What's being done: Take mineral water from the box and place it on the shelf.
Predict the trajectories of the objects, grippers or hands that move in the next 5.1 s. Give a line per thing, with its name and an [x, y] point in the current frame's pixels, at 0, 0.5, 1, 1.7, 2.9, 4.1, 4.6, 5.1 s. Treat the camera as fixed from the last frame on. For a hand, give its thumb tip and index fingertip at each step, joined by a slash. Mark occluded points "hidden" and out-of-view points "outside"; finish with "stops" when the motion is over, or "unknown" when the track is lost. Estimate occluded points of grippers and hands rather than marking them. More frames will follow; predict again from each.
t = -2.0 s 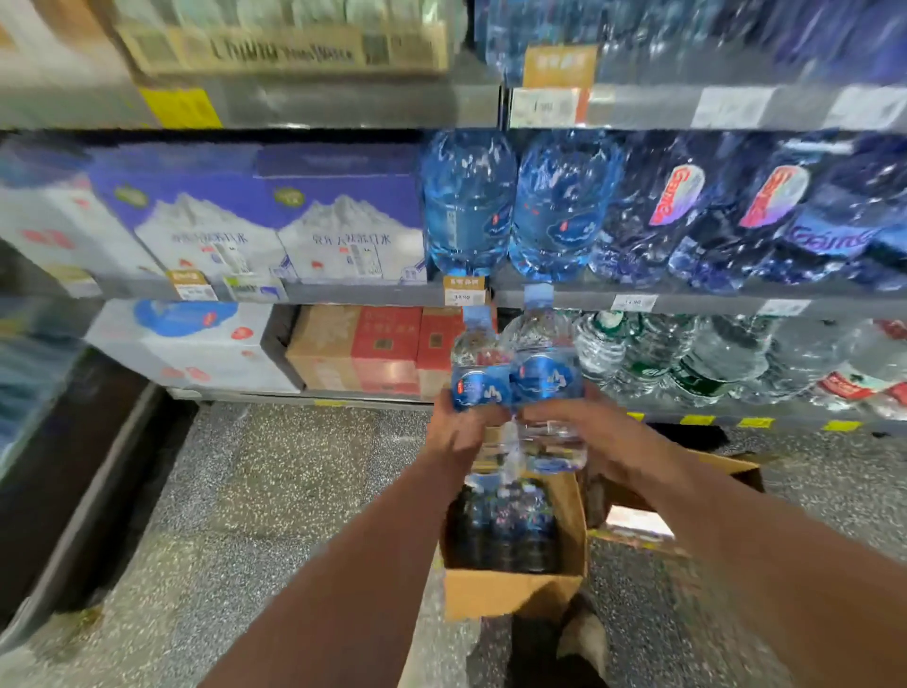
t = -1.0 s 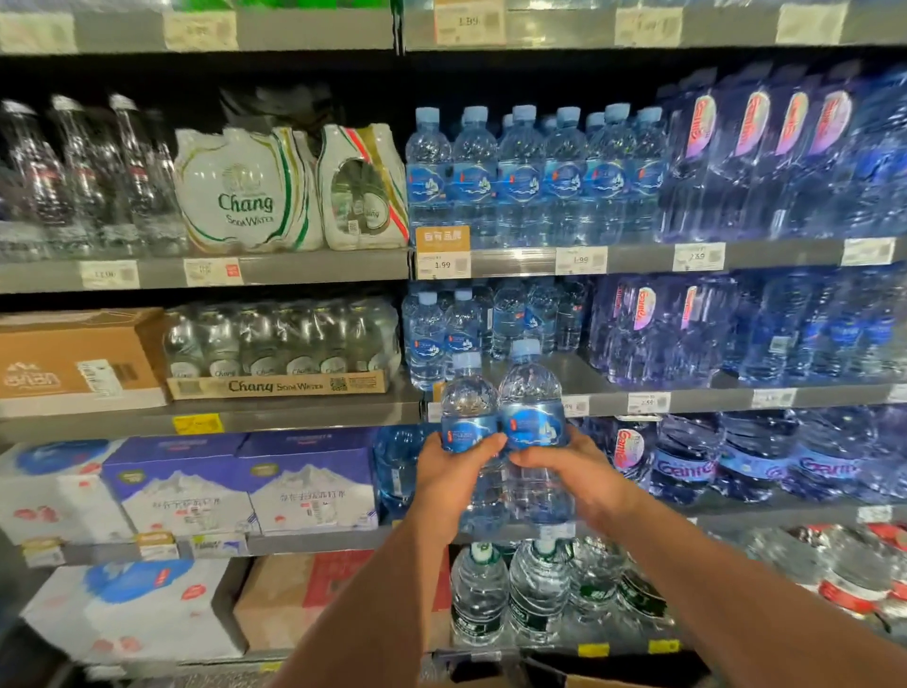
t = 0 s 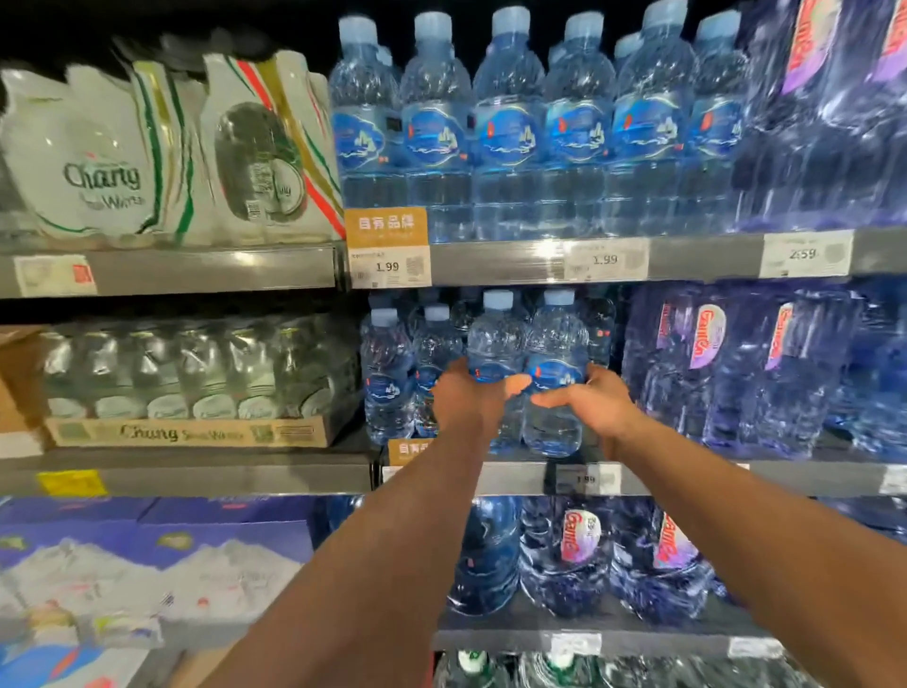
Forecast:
small blue-label water bottle: [556, 373] [540, 376] [539, 374] [533, 362] stops
left hand: [528, 370]/[483, 370] [520, 386]/[467, 366] [503, 407]/[458, 382] [503, 442]/[478, 443] outside outside outside outside
right hand: [530, 402]/[556, 375] [518, 407]/[557, 378] [529, 419]/[552, 397] [543, 451]/[550, 435] outside outside outside outside

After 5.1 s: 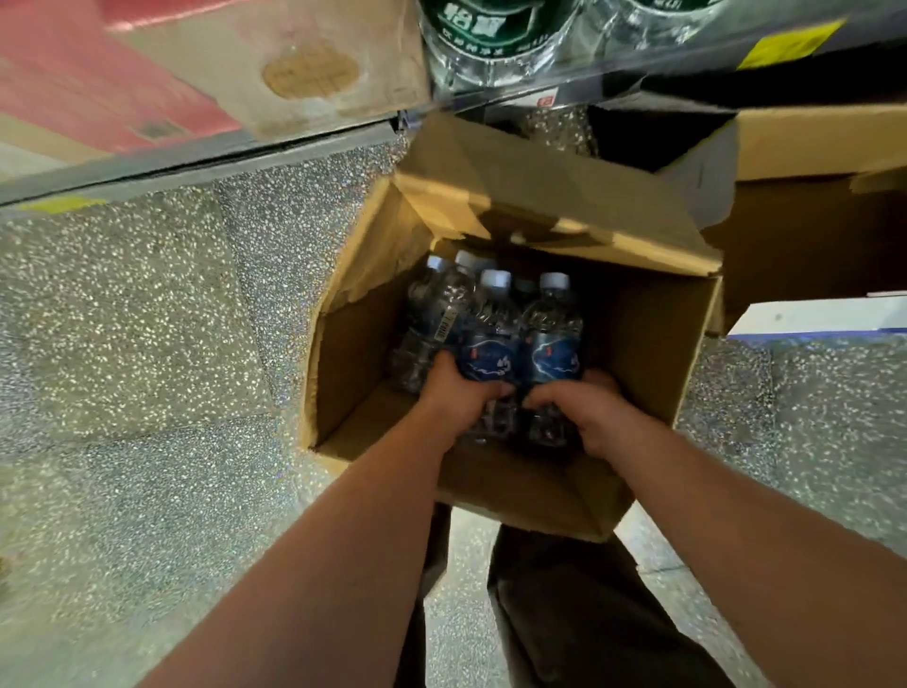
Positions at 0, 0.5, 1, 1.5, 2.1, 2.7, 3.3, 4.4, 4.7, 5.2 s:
small blue-label water bottle: [553, 357] [603, 354] hidden hidden hidden hidden hidden hidden hidden hidden
left hand: [511, 388]/[467, 355] [565, 430]/[475, 387] unknown
right hand: [517, 405]/[549, 377] [547, 487]/[602, 393] unknown

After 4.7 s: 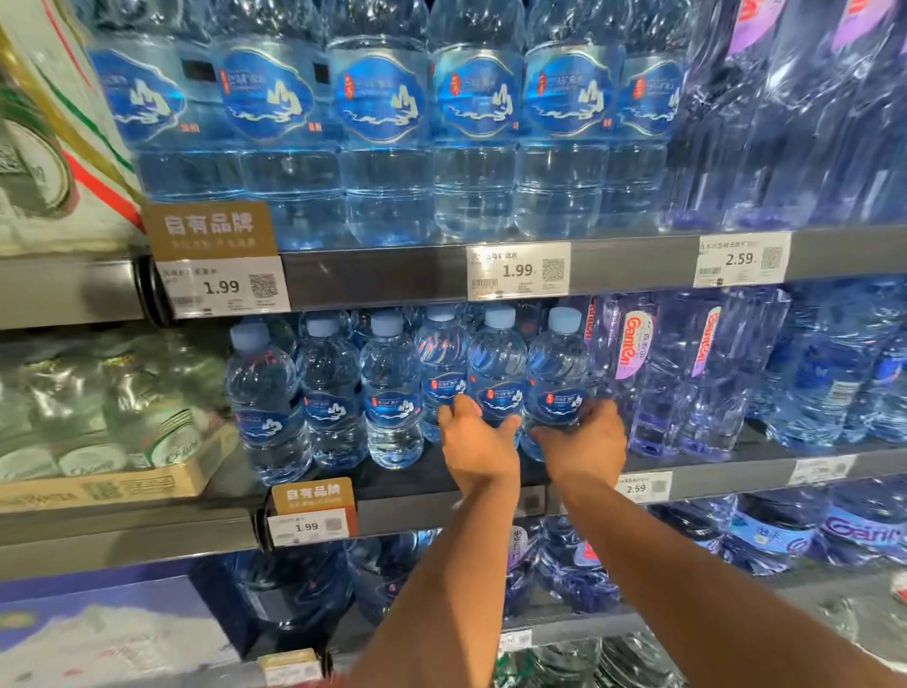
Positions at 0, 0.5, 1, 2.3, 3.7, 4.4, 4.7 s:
small blue-label water bottle: [557, 384] [555, 375] [550, 372] [546, 366] [549, 380] [549, 380] hidden
left hand: [519, 415]/[481, 414] [482, 408]/[477, 410] [486, 382]/[499, 389] [476, 364]/[480, 374] outside outside outside
right hand: [539, 427]/[577, 415] [559, 423]/[561, 423] [565, 397]/[537, 421] [566, 360]/[556, 367] outside outside outside

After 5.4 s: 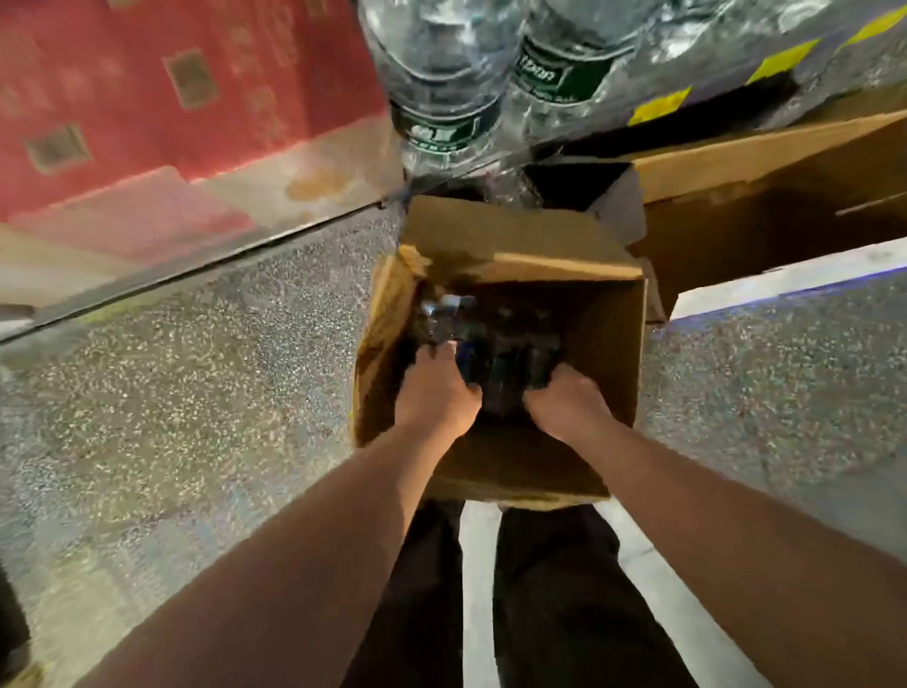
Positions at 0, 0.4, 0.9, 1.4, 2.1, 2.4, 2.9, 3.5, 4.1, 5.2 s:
small blue-label water bottle: [445, 348] [446, 351] [446, 353] [449, 363] [475, 388] [463, 473] hidden hidden hidden hidden
small blue-label water bottle: hidden [534, 356] [534, 355] [536, 360] [582, 395] [660, 542] hidden hidden hidden hidden
left hand: [475, 378]/[455, 349] [463, 381]/[423, 353] [463, 380]/[426, 353] [471, 391]/[430, 367] [517, 430]/[479, 394] [524, 463]/[483, 428] unknown
right hand: [529, 387]/[546, 384] [522, 386]/[545, 374] [513, 388]/[538, 366] [524, 395]/[518, 384] [542, 442]/[515, 388] [553, 519]/[535, 426] unknown

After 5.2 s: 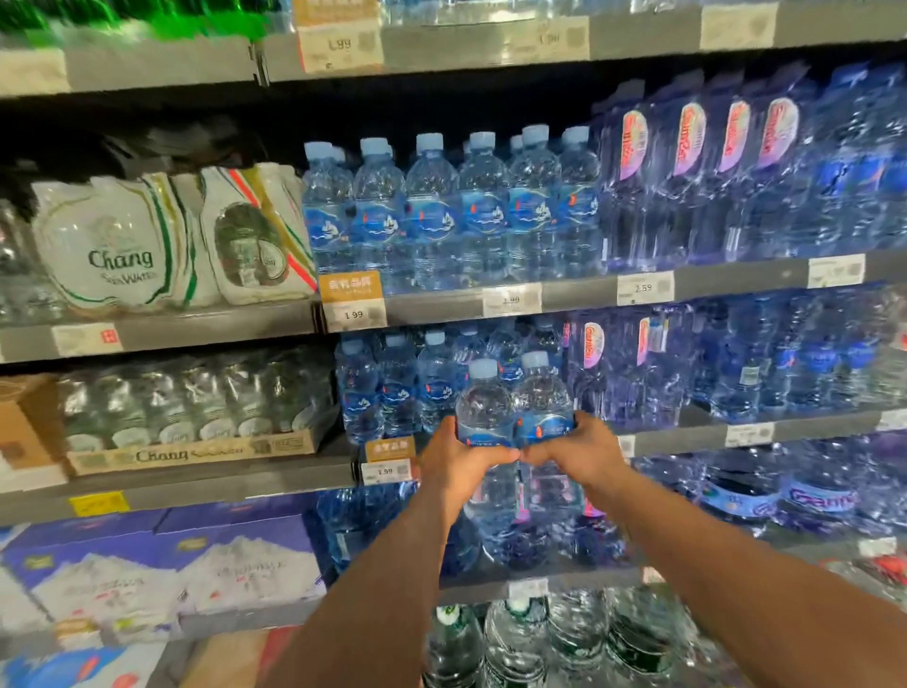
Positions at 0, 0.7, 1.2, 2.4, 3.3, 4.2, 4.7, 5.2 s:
small blue-label water bottle: [488, 444] [503, 383] [506, 380] [507, 385] stops
small blue-label water bottle: [544, 436] [548, 380] [549, 377] [550, 381] stops
left hand: [528, 446]/[472, 416] [528, 394]/[487, 370] [527, 388]/[479, 363] [520, 405]/[489, 388] [495, 463]/[481, 455] outside outside outside
right hand: [520, 464]/[539, 432] [521, 401]/[560, 376] [523, 390]/[554, 377] [537, 404]/[562, 396] [544, 455]/[554, 458] outside outside outside

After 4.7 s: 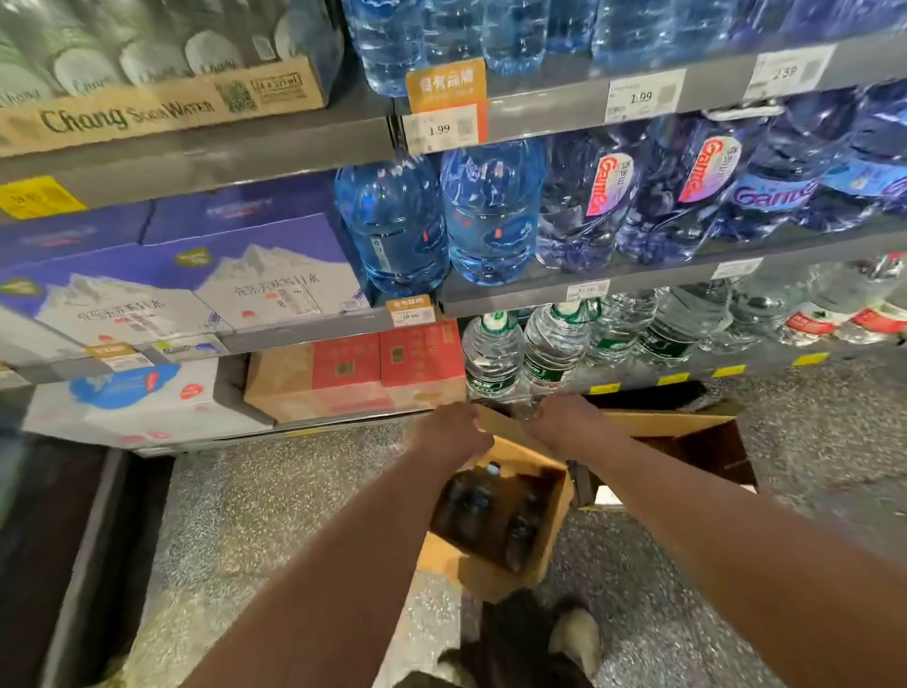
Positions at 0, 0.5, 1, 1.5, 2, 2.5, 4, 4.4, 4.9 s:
small blue-label water bottle: [478, 501] [481, 497] [483, 495] [492, 502] [494, 505] [489, 486] [210, 225] [278, 41] outside
small blue-label water bottle: [523, 529] [523, 529] [524, 527] [514, 524] [519, 523] [521, 498] [481, 223] [561, 86] outside
left hand: [485, 437]/[475, 416] [473, 481]/[470, 486] [475, 512]/[468, 503] [485, 514]/[480, 512] [498, 521]/[488, 509] [505, 503]/[482, 493] [367, 318]/[326, 229] [430, 217]/[378, 113] [577, 60]/outside
right hand: [524, 421]/[536, 425] [512, 497]/[520, 504] [504, 541]/[518, 544] [502, 533]/[508, 539] [495, 533]/[510, 539] [502, 513]/[521, 507] [339, 328]/[488, 223] [437, 218]/[541, 117] [605, 42]/outside

